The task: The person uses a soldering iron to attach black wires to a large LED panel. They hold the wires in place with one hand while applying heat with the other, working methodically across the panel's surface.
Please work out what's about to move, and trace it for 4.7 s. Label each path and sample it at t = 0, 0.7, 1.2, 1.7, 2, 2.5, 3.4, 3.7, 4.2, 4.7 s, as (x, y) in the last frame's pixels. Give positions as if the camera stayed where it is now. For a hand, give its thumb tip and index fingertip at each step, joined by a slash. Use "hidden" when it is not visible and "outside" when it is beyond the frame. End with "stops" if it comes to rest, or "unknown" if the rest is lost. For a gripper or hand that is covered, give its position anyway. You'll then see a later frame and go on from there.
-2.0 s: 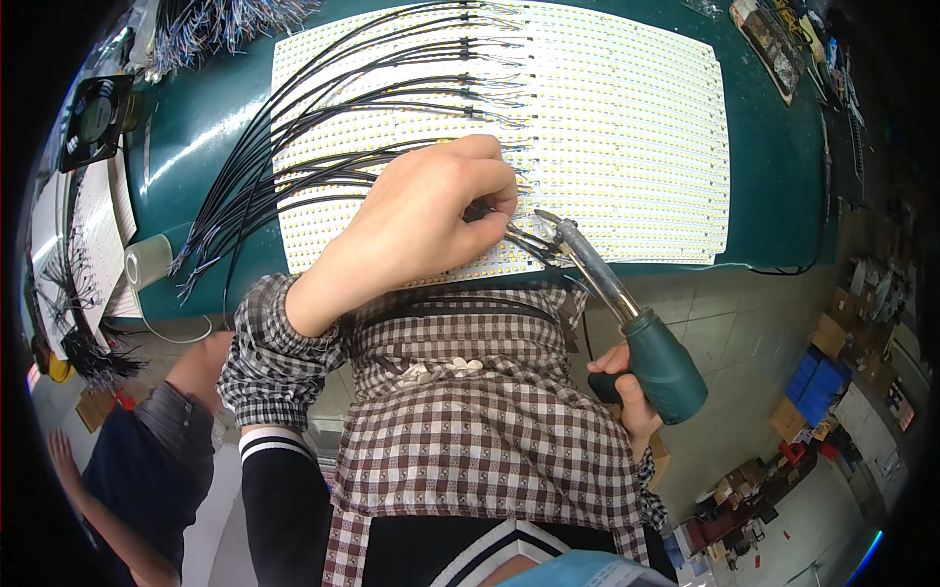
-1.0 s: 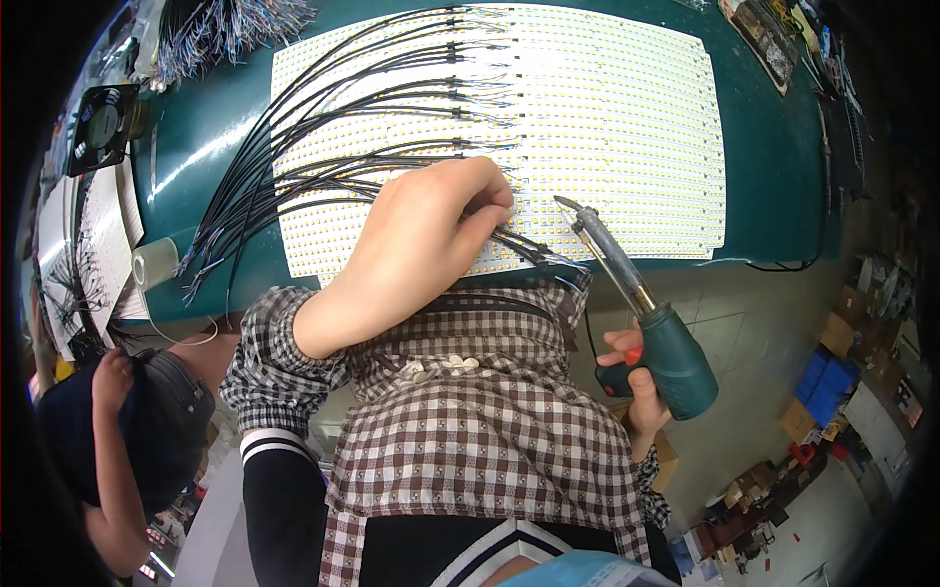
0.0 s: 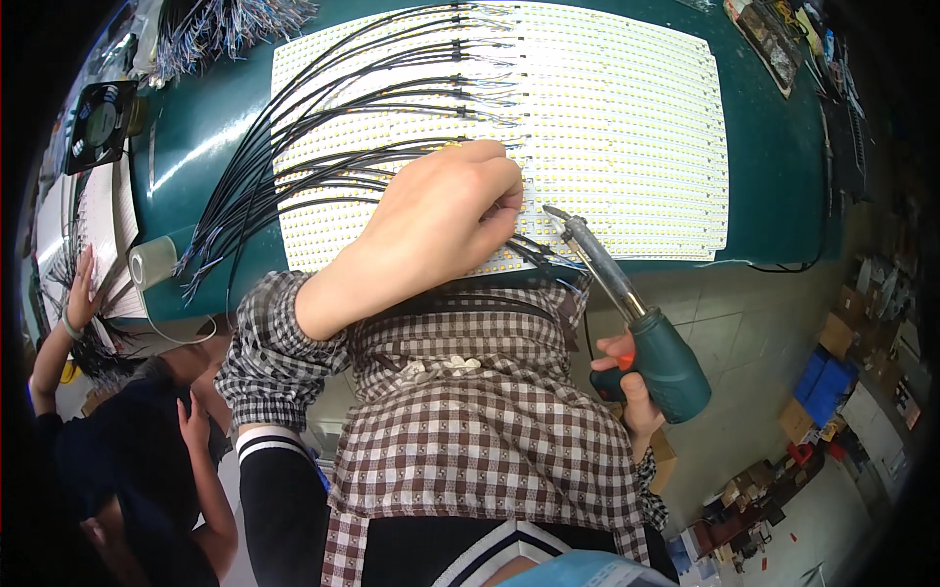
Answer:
green soldering gun: (651, 332) (637, 329) (642, 331) (640, 331) (635, 329) (638, 335) (691, 328) (713, 327) (720, 329) (739, 301)
black cable: (523, 249) (523, 252) (524, 255) (522, 254) (523, 254) (520, 257) (503, 255) (495, 245) (510, 256) (508, 261)
left hand: (501, 208)/(501, 199) (501, 212)/(500, 201) (503, 213)/(500, 205) (503, 213)/(499, 203) (502, 211)/(499, 204) (501, 219)/(494, 210) (472, 220)/(483, 208) (470, 213)/(481, 195) (485, 235)/(481, 225) (494, 236)/(493, 217)
right hand: (626, 379)/(624, 324) (610, 374)/(606, 340) (613, 379)/(619, 322) (611, 377)/(617, 321) (605, 374)/(612, 324) (604, 379)/(612, 326) (668, 371)/(665, 314) (690, 370)/(684, 310) (697, 372)/(694, 309) (724, 329)/(712, 281)

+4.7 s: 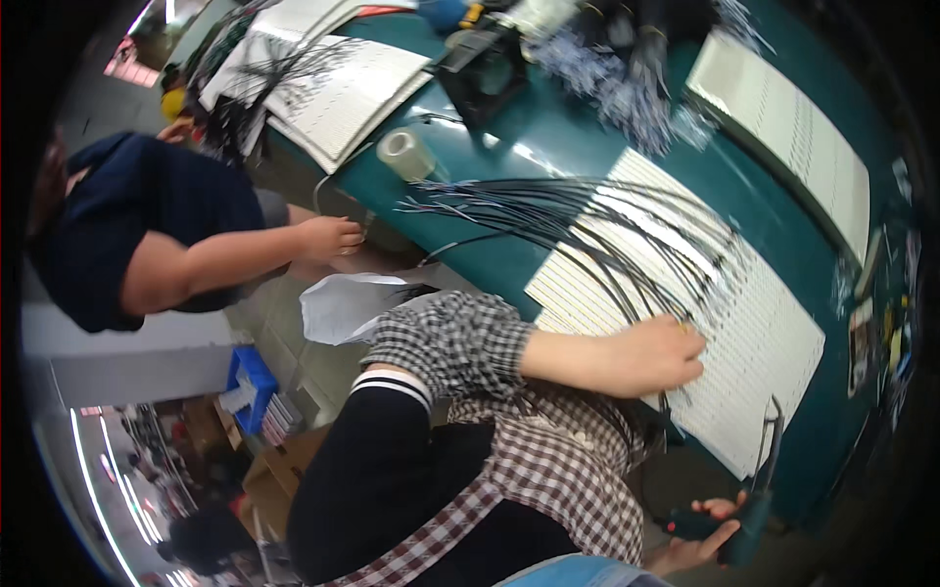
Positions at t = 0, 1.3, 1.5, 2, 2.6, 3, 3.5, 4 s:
green soldering gun: (754, 511) (737, 522) (732, 521) (711, 519) (692, 510) (685, 508) (681, 507) (695, 507)
black cable: (662, 401) (643, 416) (643, 415) (643, 413) (649, 417) stops
right hand: (736, 523)/(743, 492) (718, 547)/(722, 507) (713, 545)/(716, 507) (688, 542)/(693, 506) (662, 531)/(664, 512) (655, 529)/(662, 505) (639, 523)/(662, 508) (664, 529)/(665, 509)

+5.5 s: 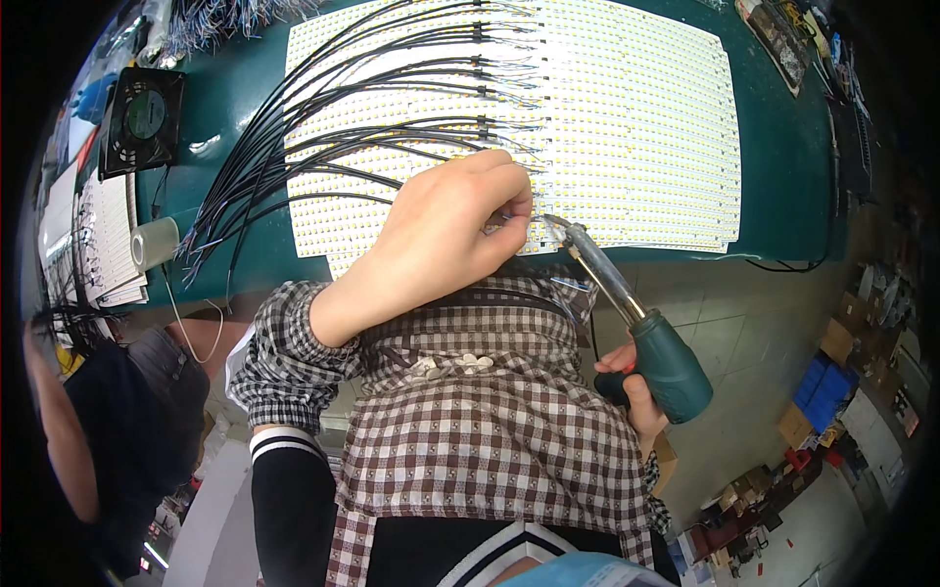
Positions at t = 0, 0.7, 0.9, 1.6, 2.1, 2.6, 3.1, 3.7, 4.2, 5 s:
green soldering gun: (652, 332) (656, 334) (661, 334) (720, 319) (716, 327) (719, 325) (709, 339) (671, 349) (650, 350) (649, 349)
black cable: (517, 267) (518, 268) (519, 268) (480, 244) (524, 282) (499, 255) hidden hidden hidden hidden
left hand: (512, 217)/(512, 209) (510, 218)/(511, 210) (509, 218)/(509, 210) (441, 208)/(447, 188) (515, 263)/(525, 252) (517, 189)/(517, 176) (506, 239)/(506, 231) stops
right hand: (623, 380)/(623, 351) (628, 385)/(629, 331) (632, 381)/(625, 349) (702, 361)/(696, 305) (698, 370)/(692, 311) (701, 367)/(692, 311) (686, 383)/(682, 321) (650, 395)/(648, 338) (626, 398)/(630, 337) (624, 394)/(626, 339)

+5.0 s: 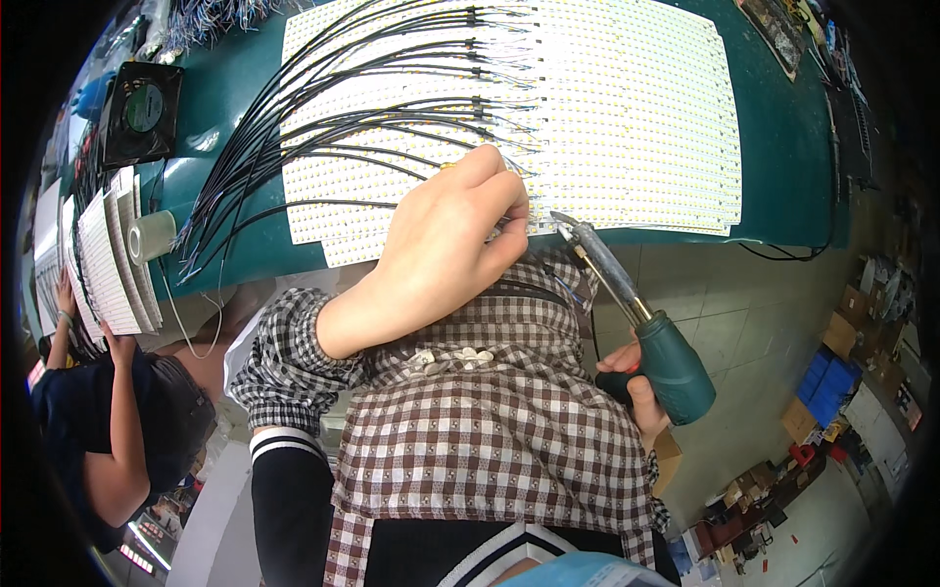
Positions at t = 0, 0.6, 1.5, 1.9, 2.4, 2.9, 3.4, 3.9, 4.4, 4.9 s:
green soldering gun: (656, 335) (665, 328) (648, 332) (647, 332) (664, 331) (741, 310) (811, 275) (809, 252) (800, 188) (796, 182)
white LED panel with black wires: (536, 100) (536, 100) (536, 100) (536, 100) (536, 100) (536, 100) (536, 100) (536, 100) (524, 135) (529, 130)
right hand: (633, 381)/(632, 325) (642, 379)/(637, 319) (624, 382)/(624, 328) (622, 382)/(624, 326) (642, 380)/(638, 320) (726, 349)/(714, 293) (807, 310)/(790, 262) (816, 283)/(781, 230) (812, 212)/(777, 174) (806, 206)/(769, 169)

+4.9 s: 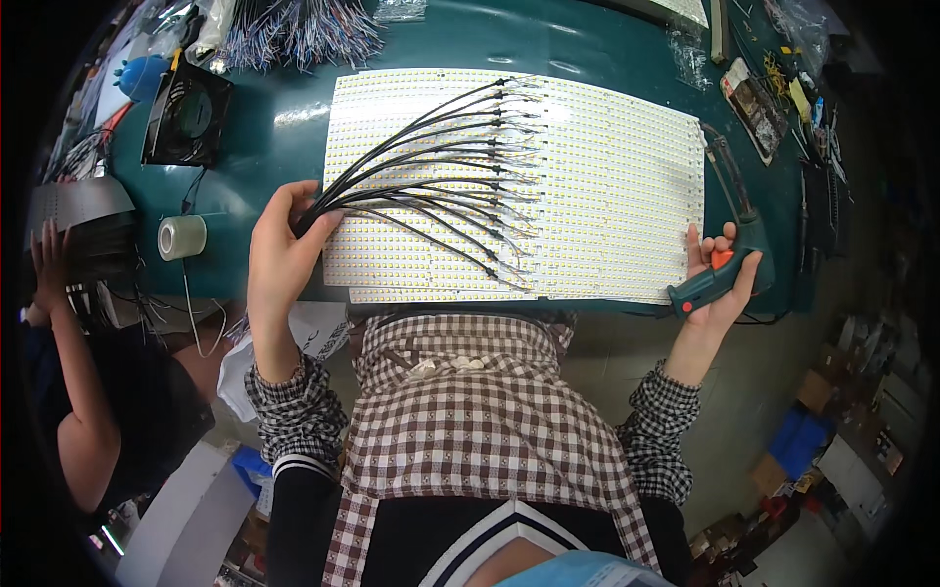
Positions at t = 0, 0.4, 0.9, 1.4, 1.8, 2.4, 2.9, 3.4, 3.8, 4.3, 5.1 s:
green soldering gun: (750, 235) (761, 247) (818, 293) (774, 307) (760, 274) (754, 231) (744, 229) (737, 230) (807, 203) (714, 204) (675, 223)
white LED panel with black wires: (529, 185) (536, 169) outside (567, 118) (532, 157) (543, 199) (536, 203) stops
left hand: (335, 214)/(322, 187) (320, 189)/(321, 158) unknown
right hand: (759, 254)/(727, 225) (771, 269)/(743, 234) (819, 315)/(808, 276) (776, 320)/(767, 286) (768, 297)/(743, 256) (760, 251)/(729, 222) (751, 255)/(719, 226) (747, 263)/(714, 231) (824, 250)/(781, 200) (716, 242)/(692, 207) (649, 263)/(646, 248)

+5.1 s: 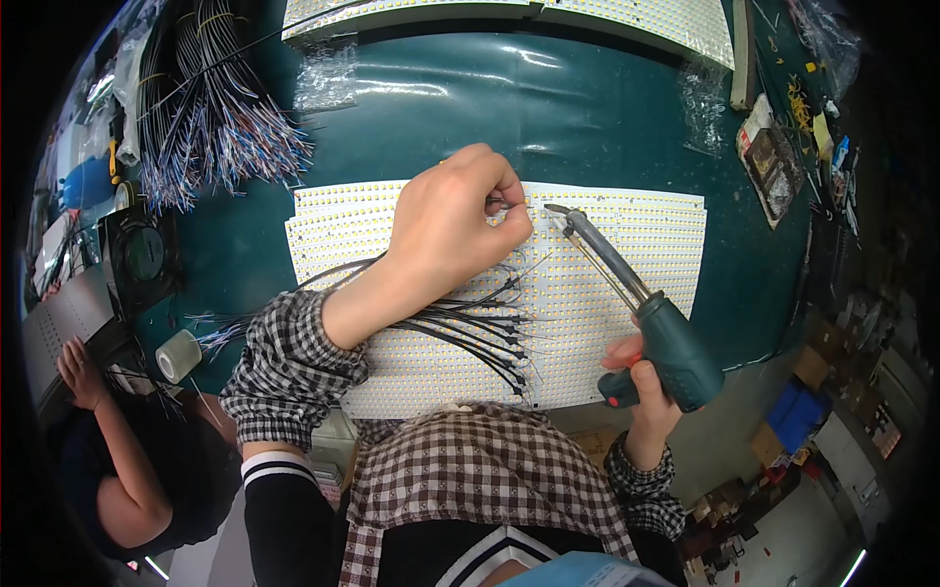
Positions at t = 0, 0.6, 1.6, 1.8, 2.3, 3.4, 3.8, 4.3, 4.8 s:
green soldering gun: (661, 318) (650, 313) (670, 316) (674, 317) (671, 326) (644, 331) (652, 332) (668, 331) (673, 342)
left hand: (511, 206)/(501, 198) (512, 207)/(503, 200) (517, 211)/(513, 198) (516, 245)/(514, 232) (521, 228)/(512, 223) (517, 233)/(513, 229) (518, 233)/(514, 229) (519, 276)/(525, 262) (515, 258)/(515, 250)
right hand: (630, 362)/(629, 343) (616, 355)/(617, 346) (646, 360)/(647, 315) (655, 363)/(650, 316) (654, 370)/(649, 320) (610, 370)/(611, 366) (626, 379)/(630, 329) (648, 375)/(642, 328) (654, 384)/(649, 333)

